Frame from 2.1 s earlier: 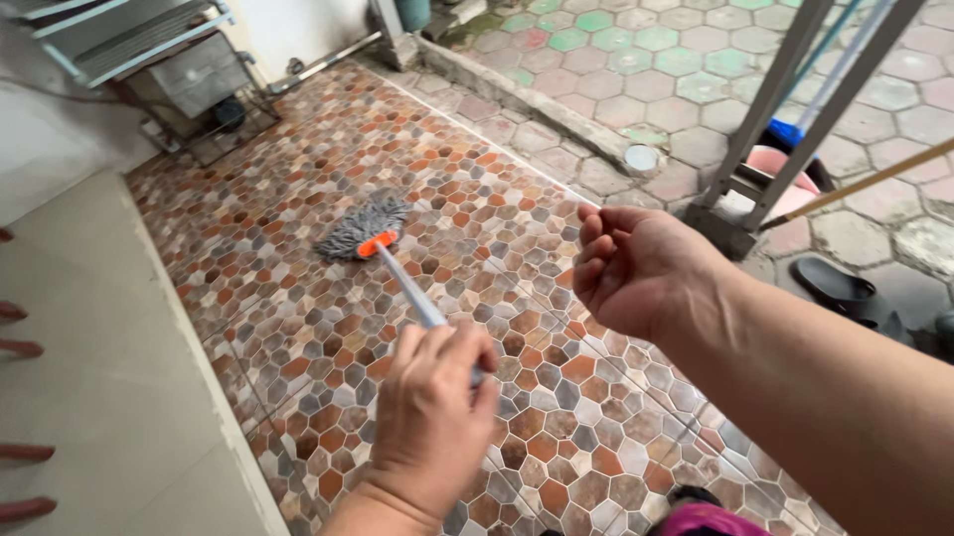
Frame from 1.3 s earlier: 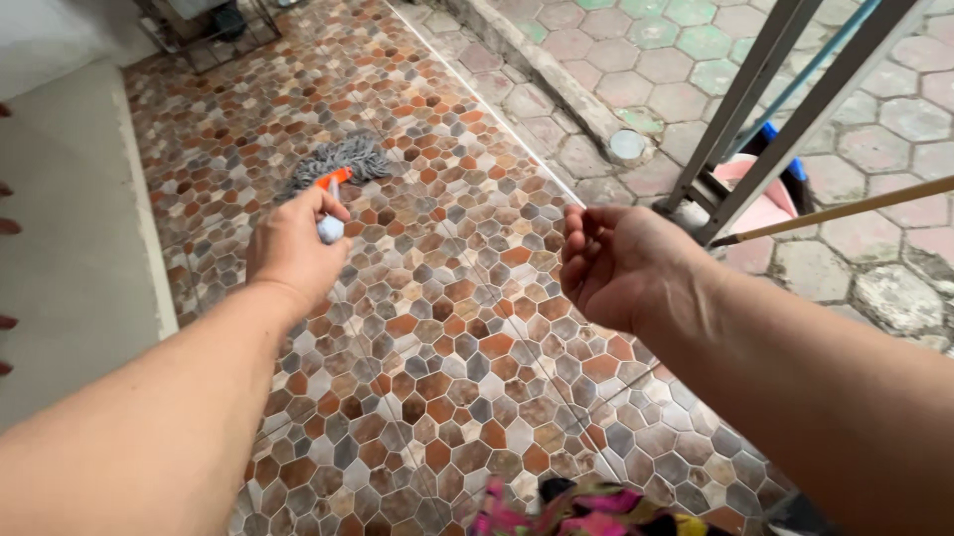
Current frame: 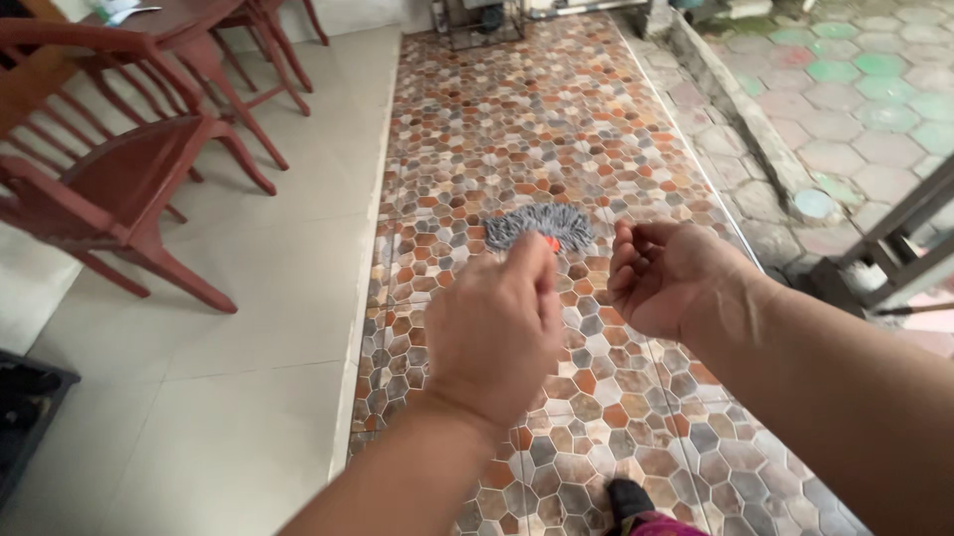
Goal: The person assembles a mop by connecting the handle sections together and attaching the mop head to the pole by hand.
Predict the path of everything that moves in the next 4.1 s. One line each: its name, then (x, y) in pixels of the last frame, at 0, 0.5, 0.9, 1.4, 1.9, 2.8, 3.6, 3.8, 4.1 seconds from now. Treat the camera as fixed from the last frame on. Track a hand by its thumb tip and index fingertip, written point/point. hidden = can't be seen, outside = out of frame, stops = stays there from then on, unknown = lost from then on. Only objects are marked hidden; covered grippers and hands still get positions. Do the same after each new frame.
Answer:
grey string mop with orange clamp and white handle: (549, 238) (541, 210) (541, 218) (541, 228) (629, 318) (626, 280) (581, 203) (610, 213) (604, 237)
left hand: (543, 287)/(542, 285) (522, 303)/(531, 291) (574, 236)/(588, 231) (505, 344)/(504, 324) (587, 119)/(552, 152) (574, 251)/(551, 283) (594, 228)/(549, 224) (629, 253)/(581, 243) (549, 337)/(565, 331)
right hand: (633, 228)/(620, 228) (695, 253)/(680, 251) (637, 278)/(630, 283) (667, 272)/(652, 274) (684, 254)/(678, 257) (707, 271)/(693, 274) (730, 316)/(722, 315) (691, 279)/(691, 285) (692, 281)/(680, 284)

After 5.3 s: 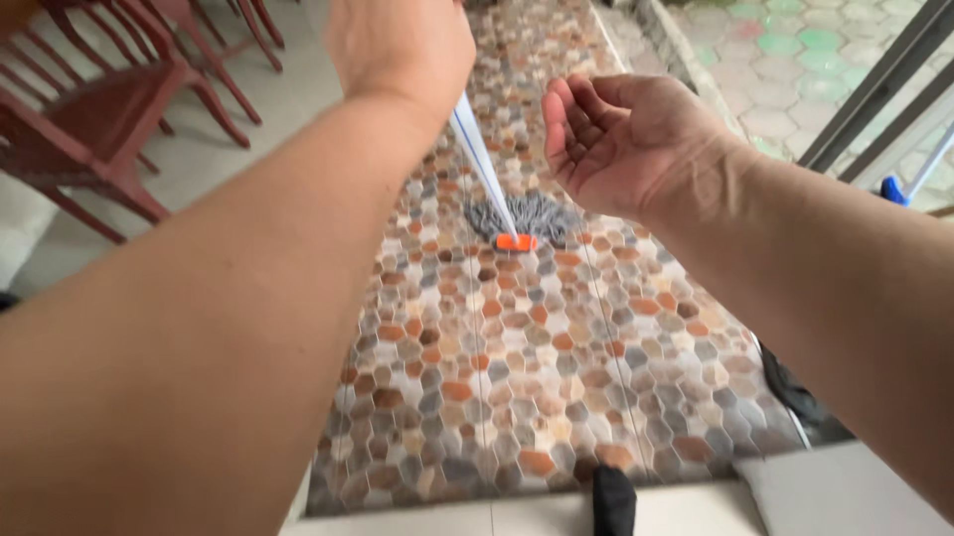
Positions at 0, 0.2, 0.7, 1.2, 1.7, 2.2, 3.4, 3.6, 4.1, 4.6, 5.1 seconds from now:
grey string mop with orange clamp and white handle: (513, 238) (529, 218) (513, 189) (481, 192) (426, 178) (519, 151) (553, 107) (541, 113) (528, 169) (555, 162) (576, 156)
left hand: outside/(447, 1) outside (473, 53)/(487, 37) (451, 100)/(453, 104) (536, 129)/(550, 115) (508, 181)/(512, 179) (506, 159)/(492, 153) (502, 216)/(485, 206) (469, 209)/(468, 220) (504, 203)/(496, 210) (628, 3)/(656, 15)
right hand: (597, 82)/(572, 84) (613, 17)/(587, 13) outside outside (588, 24)/(565, 24) (586, 73)/(574, 76) (672, 81)/(654, 78) (666, 106)/(649, 101) (548, 209)/(544, 212) (518, 186)/(490, 192) outside

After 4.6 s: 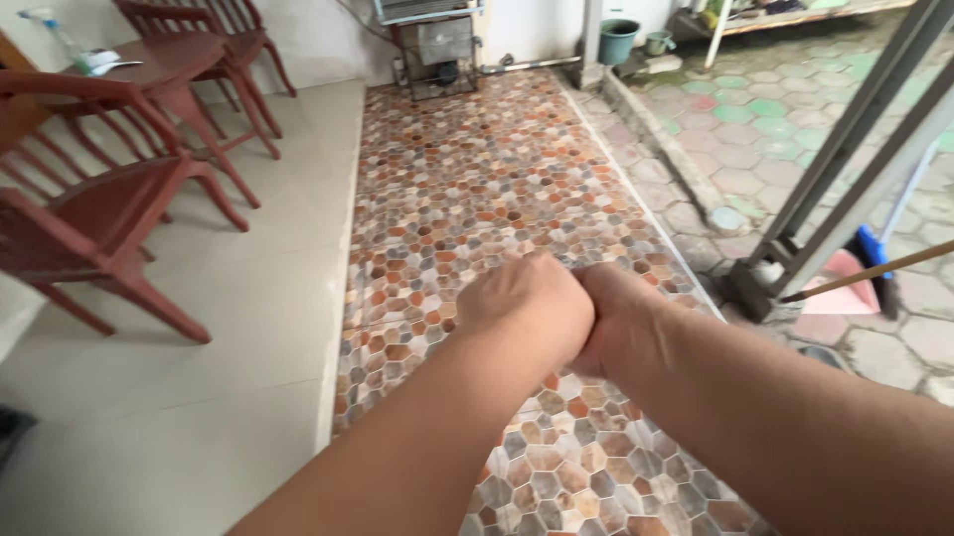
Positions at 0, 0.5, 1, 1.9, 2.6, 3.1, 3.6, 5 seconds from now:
grey string mop with orange clamp and white handle: (604, 259) (616, 249) (647, 159) (641, 188) (649, 186) (637, 206) (625, 226) (622, 295)
left hand: (561, 300)/(545, 304) (658, 118)/(684, 130) (625, 169)/(643, 182) (604, 185)/(619, 195) (485, 172)/(489, 186) (459, 167)/(479, 175) (432, 176)/(460, 185) (381, 140)/(433, 142)
right hand: (559, 277)/(531, 282) (692, 85)/(674, 104) (657, 25)/(641, 30) (637, 129)/(631, 136) (663, 168)/(649, 171) (612, 171)/(592, 178) (639, 163)/(630, 179) (513, 131)/(507, 138)

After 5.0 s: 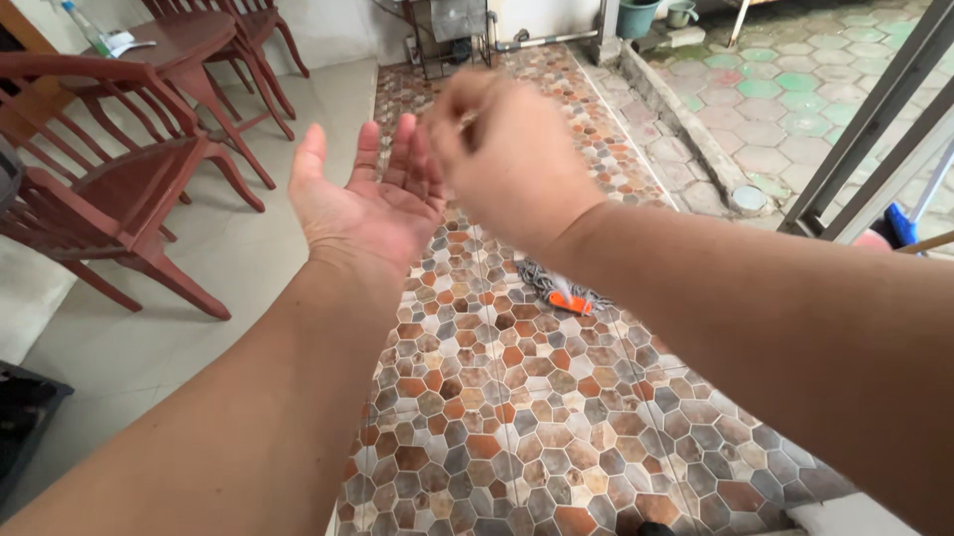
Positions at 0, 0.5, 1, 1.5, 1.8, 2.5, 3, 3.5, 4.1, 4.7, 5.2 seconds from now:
grey string mop with orange clamp and white handle: (568, 299) (542, 308) (515, 317) (486, 328) (454, 288) (409, 309) (340, 346) (518, 254) (427, 272) (314, 294) (247, 377)
left hand: (312, 130)/(372, 131) (341, 111)/(399, 118) (277, 165)/(344, 167) (238, 211)/(307, 210) (262, 200)/(324, 200) (173, 215)/(240, 215) (149, 268)/(213, 267) (271, 225)/(315, 237) (172, 203)/(241, 196) (46, 188)/(134, 179) outside
right hand: (443, 118)/(441, 126) (463, 197)/(458, 210) (434, 312)/(441, 313) (339, 310)/(340, 319) (444, 245)/(445, 254) (354, 232)/(367, 238) (171, 294)/(193, 291) (510, 204)/(526, 208) (141, 153)/(174, 160) (312, 283)/(315, 277) (158, 312)/(189, 291)

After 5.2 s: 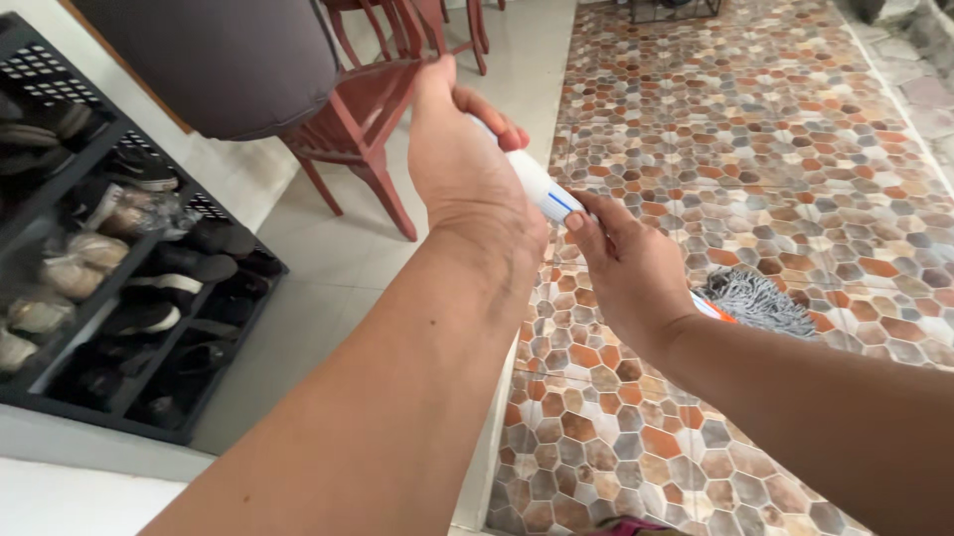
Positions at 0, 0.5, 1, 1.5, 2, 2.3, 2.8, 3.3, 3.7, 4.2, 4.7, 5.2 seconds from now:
grey string mop with orange clamp and white handle: (707, 307) (760, 317) (770, 218) (813, 185) (789, 199) (796, 235) (795, 286) (938, 187) (885, 257) (827, 224) (801, 198) (866, 192)
left hand: (439, 68)/(474, 128) (564, 105)/(590, 182) (687, 191)/(688, 211) (761, 168)/(754, 177) (722, 268)/(702, 259) (738, 293)/(706, 272) (873, 153)/(809, 163) outside (892, 237)/(900, 226) (890, 225)/(855, 245) (785, 212)/(775, 212) (846, 199)/(813, 211)
right hand: (573, 220)/(575, 204) (635, 264)/(621, 242) (773, 280)/(767, 254) (871, 232)/(841, 234) (833, 293)/(808, 292) (776, 289)/(762, 262) (769, 245)/(775, 214) (847, 294)/(841, 273) (863, 304)/(860, 261) (895, 301)/(878, 273) (946, 305)/(916, 292) (936, 270)/(912, 271)

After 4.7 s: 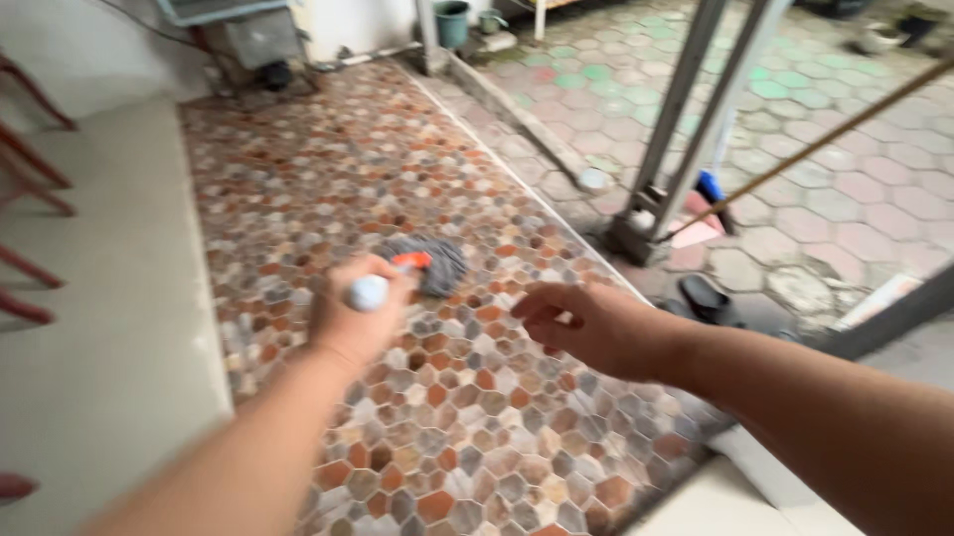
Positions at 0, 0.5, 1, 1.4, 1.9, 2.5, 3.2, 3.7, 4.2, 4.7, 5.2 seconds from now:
grey string mop with orange clamp and white handle: (408, 264) (424, 264) (425, 216) (437, 267) (400, 292) (321, 397) (375, 277) (423, 266) (400, 264) (378, 319) (398, 269)
left hand: (403, 283)/(396, 285) (410, 279)/(394, 299) (450, 275)/(428, 275) (491, 336)/(456, 353) (448, 333)/(430, 340) (373, 458)/(350, 486) (350, 269)/(340, 271) (405, 274)/(395, 290) (402, 326)/(386, 334) (460, 356)/(450, 374) (400, 274)/(375, 282)
right hand: (535, 327)/(519, 317) (516, 299)/(509, 298) (534, 287)/(520, 282) (532, 266)/(518, 255) (531, 275)/(517, 284) (547, 235)/(495, 244) (581, 232)/(551, 238) (562, 211)/(536, 215) (550, 195)/(519, 204) (534, 254)/(511, 261) (499, 179)/(475, 191)

